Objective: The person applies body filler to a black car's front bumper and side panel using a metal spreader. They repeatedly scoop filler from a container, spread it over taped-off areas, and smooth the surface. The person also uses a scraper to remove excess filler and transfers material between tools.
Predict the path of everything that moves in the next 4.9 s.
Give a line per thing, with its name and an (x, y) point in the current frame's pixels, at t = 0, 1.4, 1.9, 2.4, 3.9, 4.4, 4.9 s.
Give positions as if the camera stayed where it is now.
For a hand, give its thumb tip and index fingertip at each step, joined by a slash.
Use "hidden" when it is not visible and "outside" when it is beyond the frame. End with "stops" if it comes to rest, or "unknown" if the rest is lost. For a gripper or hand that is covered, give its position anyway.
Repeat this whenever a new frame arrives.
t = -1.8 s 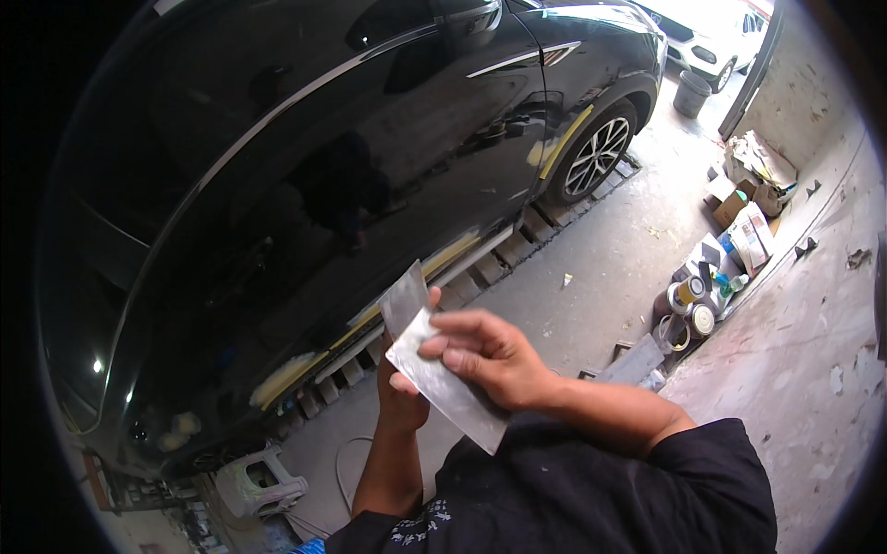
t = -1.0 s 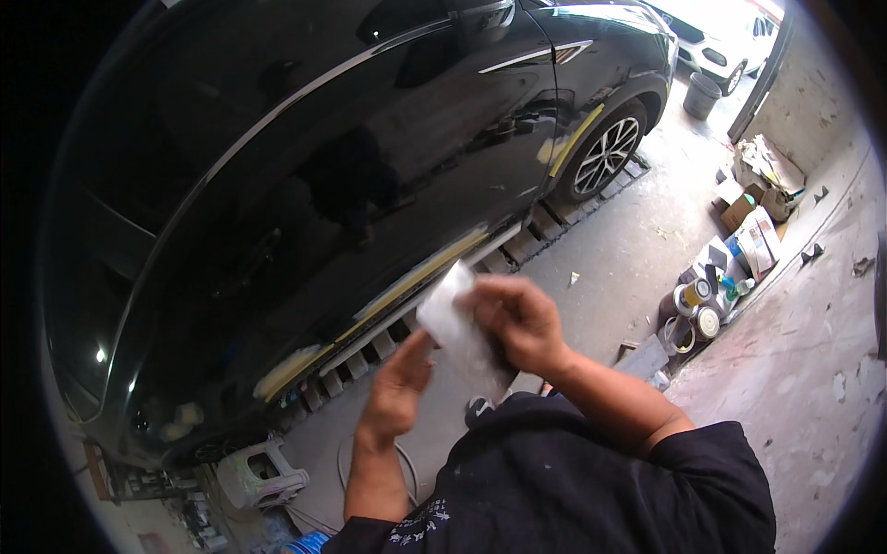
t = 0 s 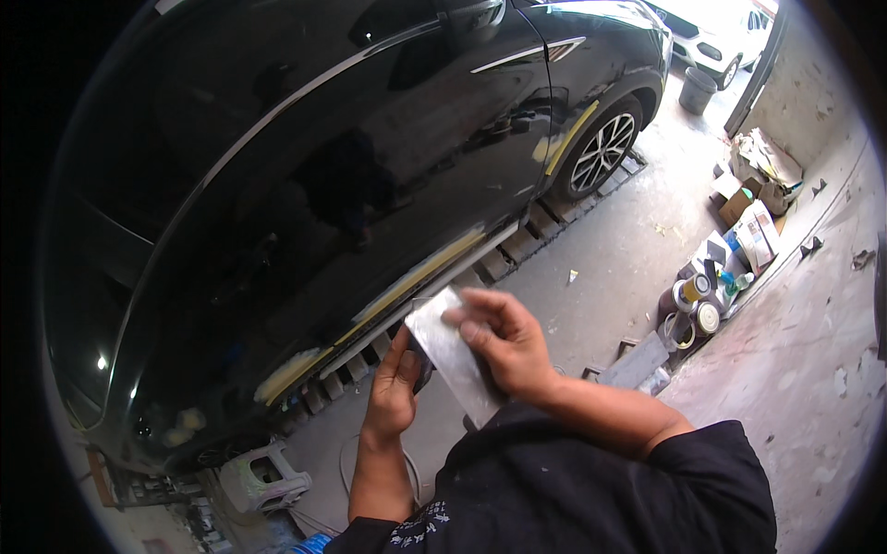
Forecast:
shiny metal spreader: (455, 353) (458, 367) (449, 367) (466, 325) (465, 358) (478, 393) (459, 364)
dark metal spreader: (419, 355) (415, 364) (421, 363) (435, 361) (415, 373) (403, 369) (411, 367)
left hand: (409, 354)/(415, 318) (396, 364)/(412, 329) (406, 361)/(413, 325) (412, 364)/(420, 328) (405, 378)/(398, 340) (389, 376)/(376, 332) (402, 375)/(393, 333)
right hand: (467, 325)/(464, 294) (461, 347)/(449, 318) (451, 341)/(446, 307) (472, 309)/(469, 275) (466, 349)/(457, 319) (477, 358)/(467, 330) (460, 352)/(445, 326)

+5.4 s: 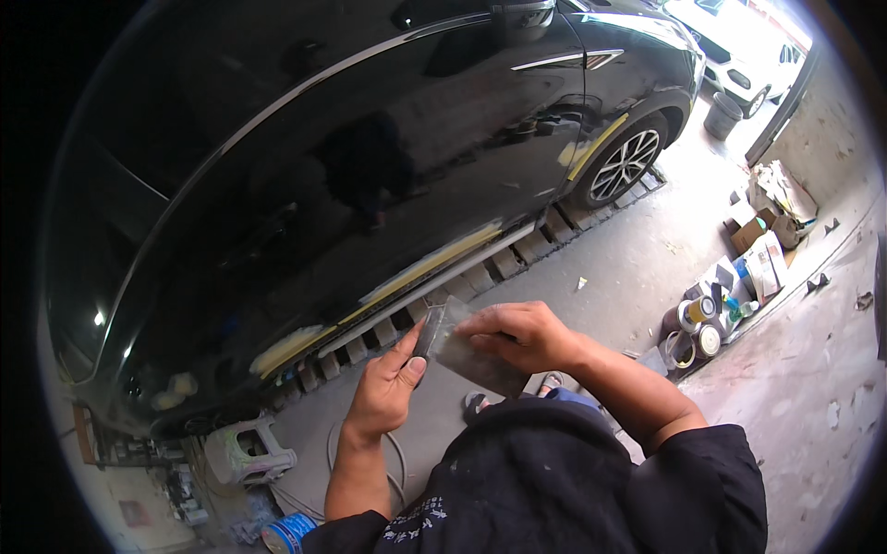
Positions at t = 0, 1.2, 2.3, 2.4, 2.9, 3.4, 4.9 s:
shiny metal spreader: (478, 353) (499, 318) (521, 347) (512, 381) (538, 336) (537, 346) (524, 285)
dark metal spreader: (428, 337) (415, 341) (443, 339) (455, 337) (479, 332) (457, 341) (450, 326)
left hand: (421, 360)/(423, 323) (401, 337)/(391, 318) (433, 334)/(427, 317) (450, 333)/(446, 315) (476, 329)/(464, 309) (441, 310)/(487, 304) (447, 306)/(420, 284)
right hand: (480, 342)/(466, 327) (514, 309)/(508, 259) (526, 341)/(519, 295) (515, 362)/(500, 317) (549, 329)/(558, 291) (548, 334)/(554, 285) (536, 273)/(541, 234)

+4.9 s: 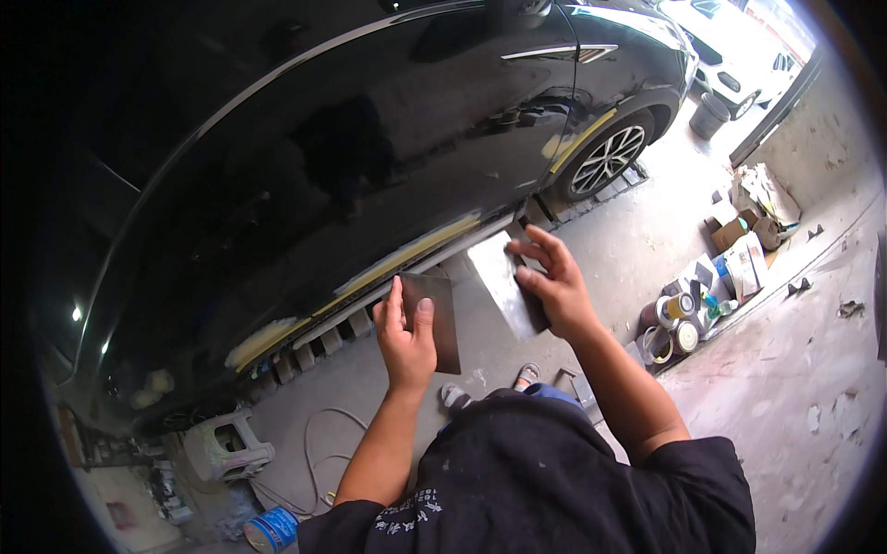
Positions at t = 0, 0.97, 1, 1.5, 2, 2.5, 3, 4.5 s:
shiny metal spreader: (507, 284) (507, 290) (498, 291) (457, 318) (448, 319) (435, 303) (420, 306) (421, 314)
dark metal spreader: (430, 324) (450, 337) (449, 336) (416, 334) (386, 381) (433, 356) (481, 327) (464, 306)
left hand: (427, 304)/(399, 280) (447, 340)/(428, 306) (447, 341)/(430, 306) (414, 337)/(394, 308) (385, 334)/(399, 333) (420, 312)/(426, 316) (410, 318)/(414, 302) (431, 328)/(424, 293)
right hand: (521, 272)/(527, 231) (515, 284)/(516, 245) (507, 289)/(506, 249) (463, 320)/(458, 286) (465, 327)/(468, 268) (475, 359)/(505, 300) (492, 321)/(525, 271) (480, 301)/(484, 253)

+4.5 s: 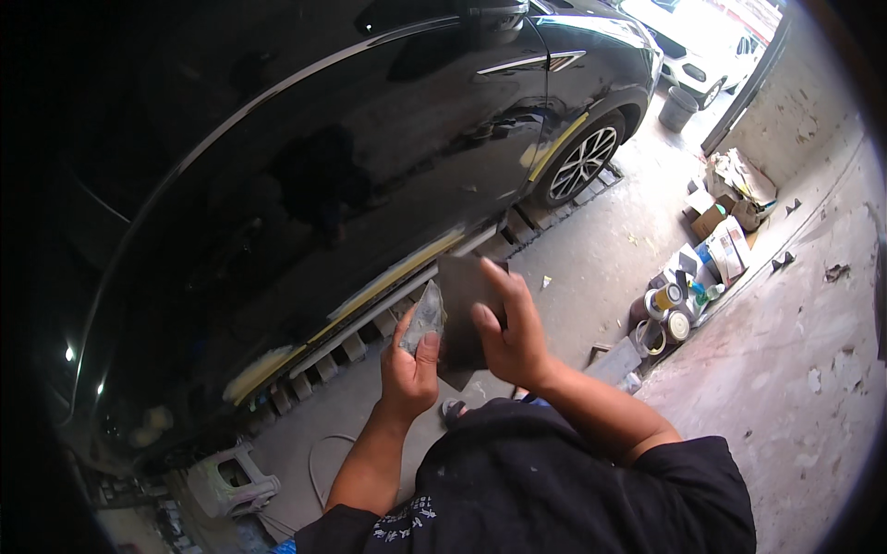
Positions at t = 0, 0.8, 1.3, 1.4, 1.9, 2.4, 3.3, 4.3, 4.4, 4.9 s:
shiny metal spreader: (427, 325) (451, 379) (451, 386) (447, 382) (449, 382) (425, 371) (438, 379) (424, 360) (422, 362) (413, 375)
dark metal spreader: (470, 312) (444, 313) (437, 316) (449, 315) (468, 293) (485, 335) (470, 333) (473, 342) (463, 349) (491, 308)
left hand: (439, 338)/(428, 305) (444, 342)/(452, 329) (447, 348)/(456, 342) (444, 344)/(454, 338) (450, 358)/(449, 353) (426, 348)/(430, 343) (433, 351)/(435, 356) (407, 338)/(397, 317) (413, 341)/(393, 318) (398, 351)/(413, 322)
right hand: (484, 306)/(486, 260) (466, 319)/(448, 284) (461, 319)/(440, 284) (468, 315)/(454, 276) (480, 286)/(479, 236) (491, 326)/(477, 281) (465, 326)/(452, 292) (467, 337)/(469, 298) (458, 352)/(462, 303) (492, 292)/(494, 259)

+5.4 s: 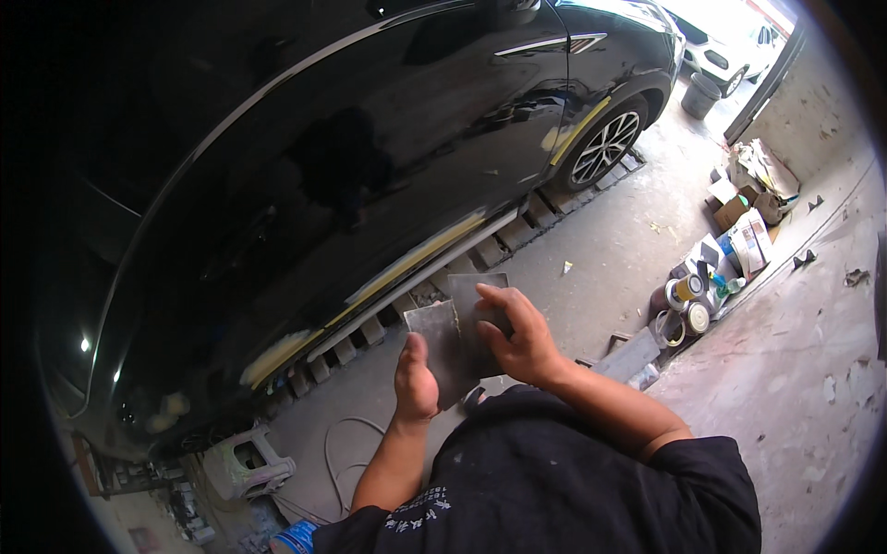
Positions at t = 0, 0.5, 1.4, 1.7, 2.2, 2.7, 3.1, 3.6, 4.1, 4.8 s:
shiny metal spreader: (442, 352) (453, 362) (426, 351) (456, 359) (436, 347) (412, 317) (465, 350) (476, 313) (572, 299) (614, 271)
dark metal spreader: (481, 323) (472, 316) (498, 301) (483, 287) (501, 266) (499, 339) (497, 290) (536, 344) (576, 337) (625, 257)
left hand: (419, 334)/(443, 310) (436, 337)/(458, 321) (409, 329)/(429, 316) (443, 340)/(446, 326) (427, 326)/(434, 320) (396, 299)/(398, 286) (461, 323)/(476, 311) (474, 292)/(474, 275) (581, 285)/(577, 273) (625, 248)/(620, 247)
right hand: (485, 324)/(481, 286) (483, 325)/(464, 299) (498, 306)/(485, 280) (488, 294)/(477, 271) (510, 272)/(492, 238) (512, 360)/(479, 346) (502, 283)/(505, 219) (542, 335)/(546, 290) (589, 314)/(602, 265) (661, 243)/(671, 212)

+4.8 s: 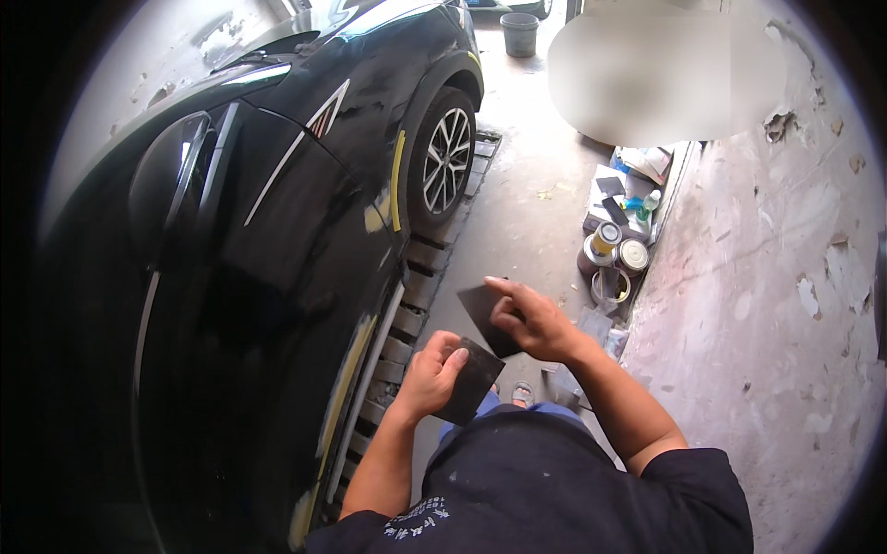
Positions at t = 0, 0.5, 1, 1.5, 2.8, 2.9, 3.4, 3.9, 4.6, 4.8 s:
shiny metal spreader: (464, 381) (420, 283) (475, 229) (527, 153) (555, 76) (555, 76) (545, 78) (537, 97) (517, 72) (514, 56)
dark metal spreader: (492, 319) (479, 301) (528, 227) (548, 190) (571, 118) (594, 120) (644, 140) (644, 140) (644, 140) hidden
left hand: (463, 351)/(460, 347) (414, 249)/(415, 253) (483, 203)/(486, 208) (541, 140)/(533, 147) (562, 67)/(566, 75) (565, 70)/(566, 77) (552, 73)/(552, 79) (539, 92)/(533, 98) (514, 73)/(513, 80) (515, 54)/(514, 59)
right hand: (498, 321)/(491, 278) (471, 271)/(464, 240) (537, 192)/(536, 164) (571, 138)/(560, 118) (590, 83)/(603, 80) (610, 87)/(623, 84) (641, 141)/(642, 143) (609, 105)/(613, 109) (584, 71)/(587, 76) (591, 61)/(591, 67)

